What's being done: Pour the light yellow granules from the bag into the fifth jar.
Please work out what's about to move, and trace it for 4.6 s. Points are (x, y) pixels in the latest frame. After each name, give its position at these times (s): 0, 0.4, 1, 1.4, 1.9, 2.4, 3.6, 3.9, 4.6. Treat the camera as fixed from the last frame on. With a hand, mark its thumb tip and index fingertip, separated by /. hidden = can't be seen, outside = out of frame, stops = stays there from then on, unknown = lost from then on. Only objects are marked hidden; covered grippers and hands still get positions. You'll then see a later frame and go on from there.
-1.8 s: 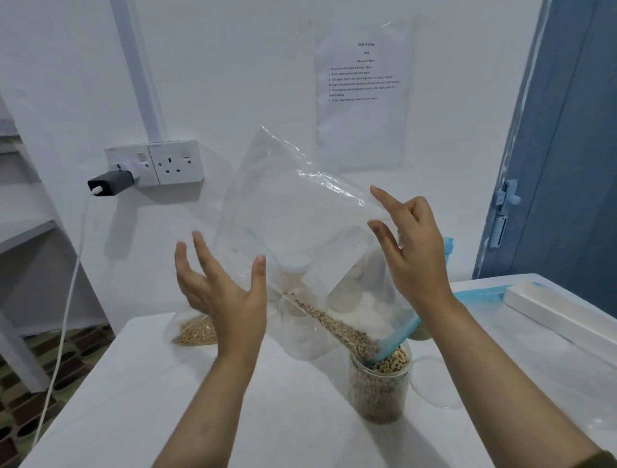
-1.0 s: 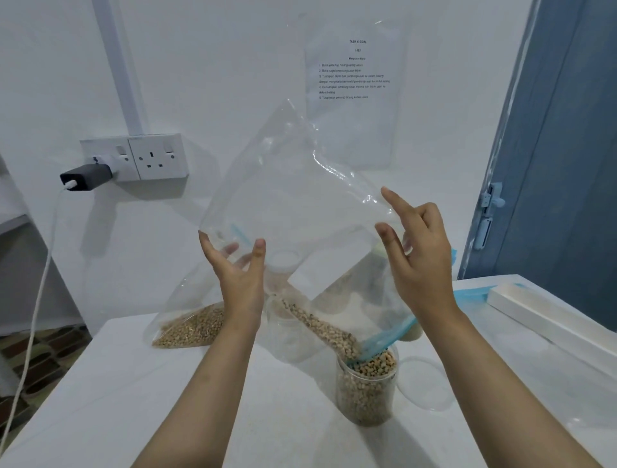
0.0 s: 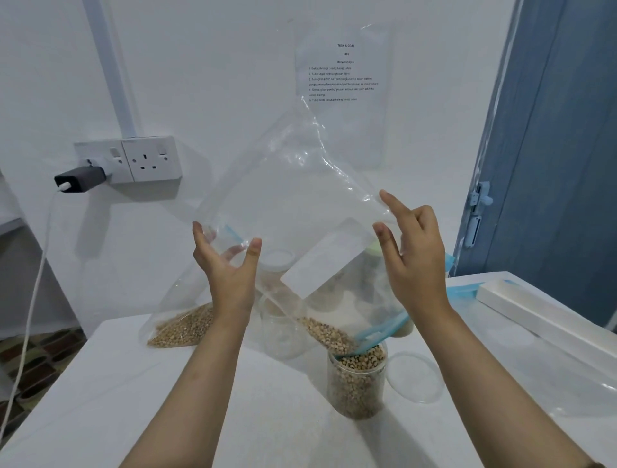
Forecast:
clear zip bag for light yellow beans: (313, 232) (317, 232) (318, 236) (319, 237) (323, 234) (324, 231) (344, 229) stops
left hand: (256, 237)/(199, 220) (256, 239)/(203, 218) (205, 234)/(201, 228) (220, 225)/(190, 219) (237, 235)/(203, 213) (243, 233)/(201, 207) (250, 209)/(222, 186) (254, 208)/(227, 183) (238, 201)/(229, 192)
right hand: (382, 220)/(389, 189) (385, 220)/(393, 189) (388, 224)/(397, 194) (391, 224)/(400, 195) (397, 225)/(407, 196) (403, 223)/(415, 194) (430, 229)/(442, 201) stops

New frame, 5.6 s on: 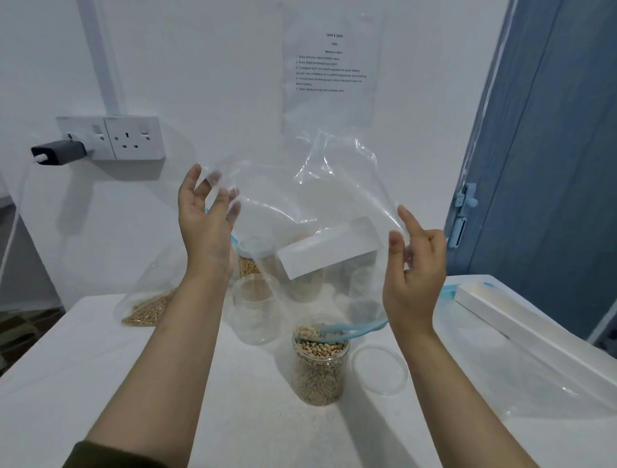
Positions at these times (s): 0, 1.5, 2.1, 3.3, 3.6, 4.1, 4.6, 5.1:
clear zip bag for light yellow beans: (313, 234) (326, 234) (340, 229) (339, 235) (342, 234) (350, 236) stops
left hand: (225, 191)/(203, 168) (233, 173)/(224, 160) (271, 198)/(238, 159) (256, 178)/(248, 161) (272, 173)/(254, 151) (280, 182)/(256, 150) (278, 184)/(250, 150) (273, 163)/(256, 142)
right hand: (400, 231)/(407, 209) (410, 248)/(412, 215) (417, 254)/(426, 218) (415, 253)/(423, 218) (418, 254)/(429, 219) (428, 259)/(443, 218) (427, 259)/(436, 217) (429, 255)/(446, 214)

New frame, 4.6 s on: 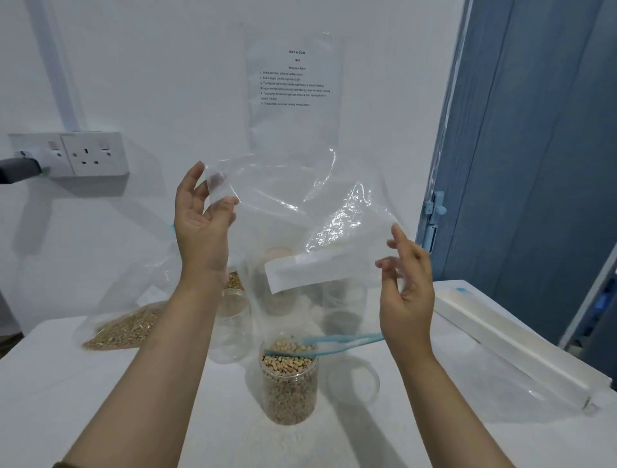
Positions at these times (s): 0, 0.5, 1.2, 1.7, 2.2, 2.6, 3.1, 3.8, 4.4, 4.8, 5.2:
clear zip bag for light yellow beans: (307, 249) (306, 246) (305, 251) (309, 254) (307, 255) (303, 254) (302, 251) (315, 247) (332, 241) (345, 254) (361, 268)
left hand: (233, 199)/(203, 166) (225, 179)/(207, 158) (216, 176)/(208, 165) (230, 179)/(211, 162) (221, 177)/(215, 175) (208, 176)/(196, 163) (251, 259)/(203, 223) (264, 286)/(239, 246) (272, 336)/(249, 287) (280, 315)/(259, 280) (305, 308)/(289, 274)
right hand: (386, 269)/(390, 228) (388, 266)/(399, 225) (384, 270)/(392, 229) (386, 273)/(393, 232) (384, 276)/(390, 236) (384, 272)/(388, 234) (380, 269)/(386, 229) (384, 266)/(391, 223) (390, 256)/(399, 215) (380, 258)/(387, 213) (366, 258)/(374, 214)

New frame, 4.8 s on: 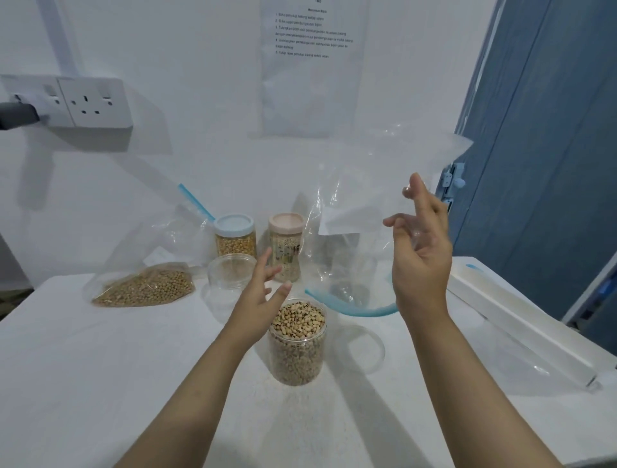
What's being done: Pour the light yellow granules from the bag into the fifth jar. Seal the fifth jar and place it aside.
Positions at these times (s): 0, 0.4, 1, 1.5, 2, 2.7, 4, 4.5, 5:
clear zip bag for light yellow beans: (364, 220) (382, 235) (376, 276) (418, 255) (468, 283) (463, 345) (478, 335) (465, 333) (465, 333)
long white box: (523, 320) (523, 320) (523, 320) (523, 320) (518, 317) (516, 315) (500, 320) stops
left hand: (291, 281)/(270, 244) (316, 275)/(300, 240) (316, 263)/(321, 258) (333, 257)/(347, 250) (382, 206)/(392, 215) (409, 299)/(412, 278) (475, 342)/(441, 322) (458, 325)/(434, 304) (319, 308)/(293, 290)
right hand: (401, 226)/(414, 177) (387, 224)/(402, 176) (432, 247)/(436, 214) (477, 252)/(475, 241) (543, 217)/(532, 221) (498, 320)/(502, 287) (497, 317)/(487, 295) (483, 319)/(469, 300) (360, 370)/(353, 333)

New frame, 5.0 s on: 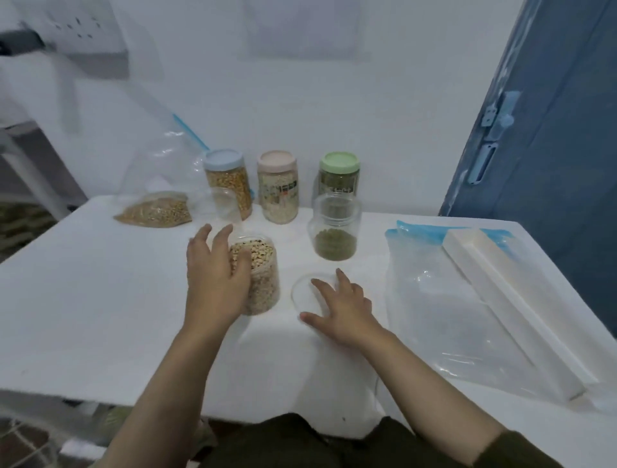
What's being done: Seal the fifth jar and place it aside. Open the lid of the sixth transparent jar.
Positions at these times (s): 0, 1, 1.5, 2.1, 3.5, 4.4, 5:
clear jar of light yellow beans: (253, 275) (251, 275) (250, 276) (249, 276) (274, 224) stops
clear round lid: (316, 295) (247, 250) (247, 253) (245, 253) (272, 201) stops
empty clear jar: (218, 214) (218, 214) (218, 214) (218, 214) (218, 214) (198, 237) (171, 286)
clear round lid: (213, 202) (213, 202) (213, 202) (213, 202) (213, 202) (193, 217) (165, 266)
left hand: (245, 245)/(230, 224) (227, 248)/(226, 230) (209, 242)/(215, 230) (207, 242)/(216, 226) (257, 195)/(258, 188) (170, 214)/(177, 207) (139, 259)/(140, 235)
right hand: (302, 313)/(313, 279) (254, 242)/(267, 229) (275, 229)/(271, 233) (276, 235)/(267, 240) (287, 197)/(297, 189) (191, 219)/(215, 204) (184, 255)/(180, 249)

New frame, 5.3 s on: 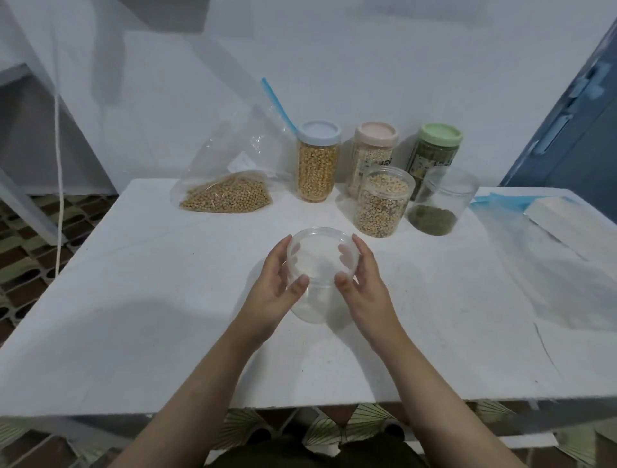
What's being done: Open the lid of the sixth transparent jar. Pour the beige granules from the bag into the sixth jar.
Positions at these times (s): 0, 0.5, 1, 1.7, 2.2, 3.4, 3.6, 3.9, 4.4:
empty clear jar: (321, 277) (320, 278) (321, 281) (329, 285) (347, 260) hidden hidden (355, 243) (355, 243)
clear round lid: (322, 255) (322, 256) (323, 258) (348, 238) (409, 270) hidden hidden (396, 267) (396, 267)
clear zip bag of beige beans: (240, 162) (240, 162) (240, 162) (240, 162) (240, 162) (235, 146) (224, 134) (201, 132) (212, 221)
left hand: (308, 278)/(298, 241) (319, 284)/(294, 237) (318, 286)/(294, 240) (329, 287)/(304, 230) (364, 261)/(322, 225) (186, 138)/(196, 114) (165, 113)/(169, 86) (127, 117)/(111, 78) (121, 196)/(105, 159)
right hand: (336, 264)/(347, 237) (350, 262)/(359, 236) (337, 279)/(364, 235) (350, 266)/(363, 208) (401, 285)/(436, 256) (273, 141)/(296, 147) (259, 123)/(284, 124) (242, 111)/(271, 101) (259, 210)/(285, 175)

